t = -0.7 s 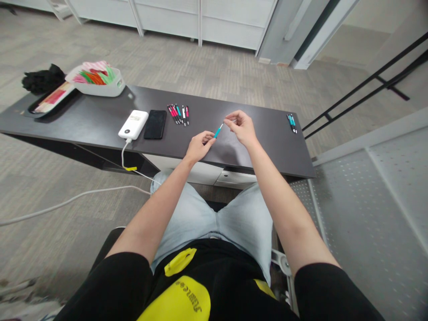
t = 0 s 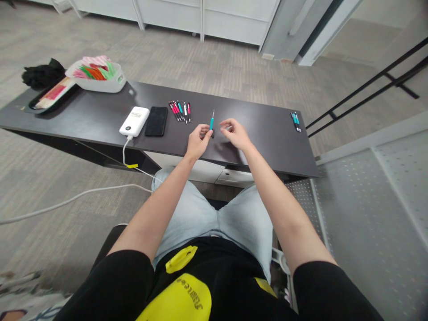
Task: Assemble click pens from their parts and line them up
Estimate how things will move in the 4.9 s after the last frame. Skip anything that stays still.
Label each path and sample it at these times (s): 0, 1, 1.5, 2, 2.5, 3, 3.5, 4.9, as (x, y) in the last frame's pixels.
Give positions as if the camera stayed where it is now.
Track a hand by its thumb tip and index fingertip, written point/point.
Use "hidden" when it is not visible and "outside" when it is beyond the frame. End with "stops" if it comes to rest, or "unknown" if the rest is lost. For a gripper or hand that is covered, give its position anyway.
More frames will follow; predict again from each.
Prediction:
teal click pen: (212, 124) (215, 127) (218, 128) stops
black pen grip: (213, 135) (230, 116) (229, 113) (230, 111) (226, 116) (224, 123) stops
left hand: (210, 131)/(209, 129) (211, 135)/(212, 132) (213, 136)/(214, 134) stops
right hand: (218, 131)/(220, 125) (228, 114)/(234, 115) (228, 105)/(228, 107) (227, 103)/(228, 105) (223, 110)/(224, 110) (220, 120)/(229, 119) (224, 121)/(235, 125) (226, 119)/(227, 126)

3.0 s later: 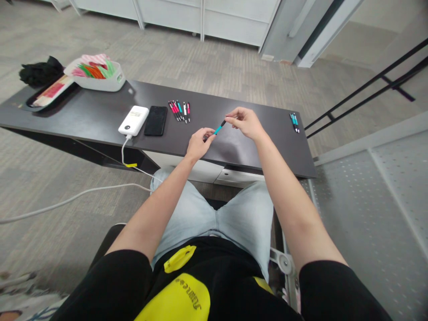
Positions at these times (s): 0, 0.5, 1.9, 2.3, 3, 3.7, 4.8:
teal click pen: (218, 129) (219, 132) (219, 130) (220, 132) (220, 131) (220, 131) (206, 121)
left hand: (213, 137)/(215, 134) (213, 138)/(216, 136) (212, 137)/(215, 135) (212, 138)/(217, 137) (213, 137)/(217, 138) (212, 137)/(215, 137) (205, 127)/(205, 127)
right hand: (220, 120)/(228, 119) (224, 121)/(235, 126) (225, 119)/(227, 127) (225, 120)/(229, 131) (225, 119)/(229, 129) (226, 118)/(231, 126) (210, 133)/(208, 133)

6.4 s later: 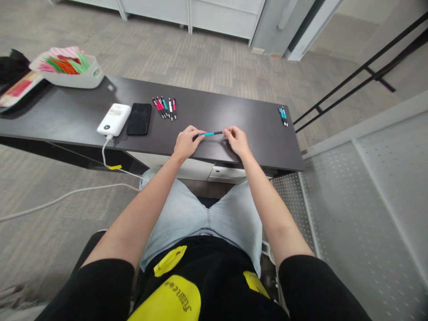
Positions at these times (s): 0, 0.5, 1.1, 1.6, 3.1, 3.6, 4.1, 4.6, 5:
teal click pen: (209, 134) (210, 134) (210, 135) (211, 136) (211, 134) (228, 131) (278, 112) (283, 112) (282, 114)
left hand: (202, 136)/(207, 134) (202, 136)/(207, 134) (202, 136)/(207, 135) (203, 137)/(207, 136) (202, 137)/(205, 137) (206, 140)/(204, 132) (209, 142)/(204, 134) stops
right hand: (221, 127)/(225, 135) (222, 125)/(227, 139) (222, 128)/(227, 138) (218, 126)/(228, 139) (214, 124)/(220, 134) (224, 121)/(229, 128) (268, 115)/(271, 113) (277, 118)/(276, 112) (278, 120)/(276, 117)

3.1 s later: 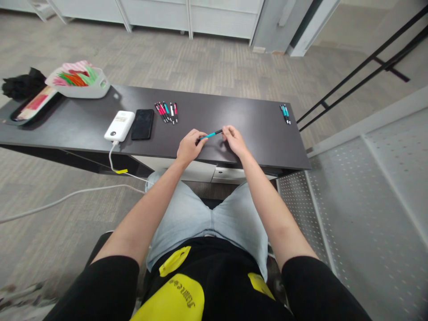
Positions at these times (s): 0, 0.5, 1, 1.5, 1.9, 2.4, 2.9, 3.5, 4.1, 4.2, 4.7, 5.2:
teal click pen: (211, 136) (228, 131) (279, 110) (284, 110) stops
pink click pen: (176, 111) (176, 111) (176, 111) (176, 111) (176, 111) (176, 111) (176, 111) (176, 111) (177, 109) (179, 109) (188, 113) (213, 129)
left hand: (203, 139)/(206, 139) (207, 142)/(205, 134) (210, 143)/(205, 136) (210, 144)/(204, 136) (209, 145)/(203, 137) (210, 144)/(205, 136) (212, 147)/(209, 136) (168, 108)/(169, 103) (184, 112)/(176, 106) (185, 113)/(179, 107) (191, 116)/(193, 113) (216, 124)/(207, 127)
right hand: (214, 126)/(221, 135) (223, 122)/(230, 129) (268, 114)/(271, 111) (279, 116)/(277, 111) (280, 118)/(278, 115) (287, 112)/(286, 112) (250, 128)/(249, 127) (225, 135)/(226, 138) (224, 136)/(227, 138) (224, 136)/(227, 138) (223, 136)/(228, 138) (217, 134)/(222, 137)

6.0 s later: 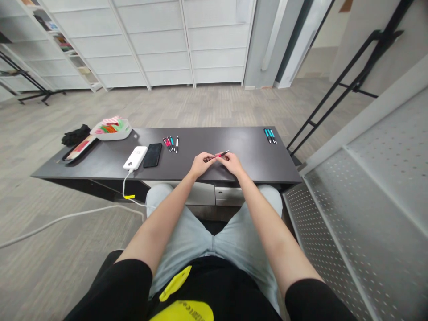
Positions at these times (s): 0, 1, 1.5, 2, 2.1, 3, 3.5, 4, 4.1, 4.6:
pink click pen: (217, 155) (206, 153) (213, 157) stops
left hand: (220, 157)/(213, 159) (208, 148)/(208, 153) (206, 146)/(205, 152) (207, 146)/(205, 154) (207, 147)/(205, 154) (198, 152)/(198, 151) (215, 149)/(213, 148) (213, 147)/(212, 150) stops

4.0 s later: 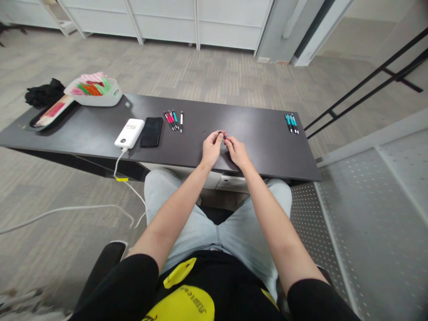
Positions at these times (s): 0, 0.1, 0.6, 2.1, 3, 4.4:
pink click pen: (225, 136) (225, 137) (227, 140) (225, 144) (233, 141) (235, 141)
black pen grip: hidden hidden hidden (216, 138) (202, 133) (215, 134)
left hand: (226, 130)/(224, 134) (225, 129)/(224, 134) (223, 130)/(221, 135) (219, 136)/(215, 139) (204, 124)/(201, 132) (213, 139)/(211, 142)

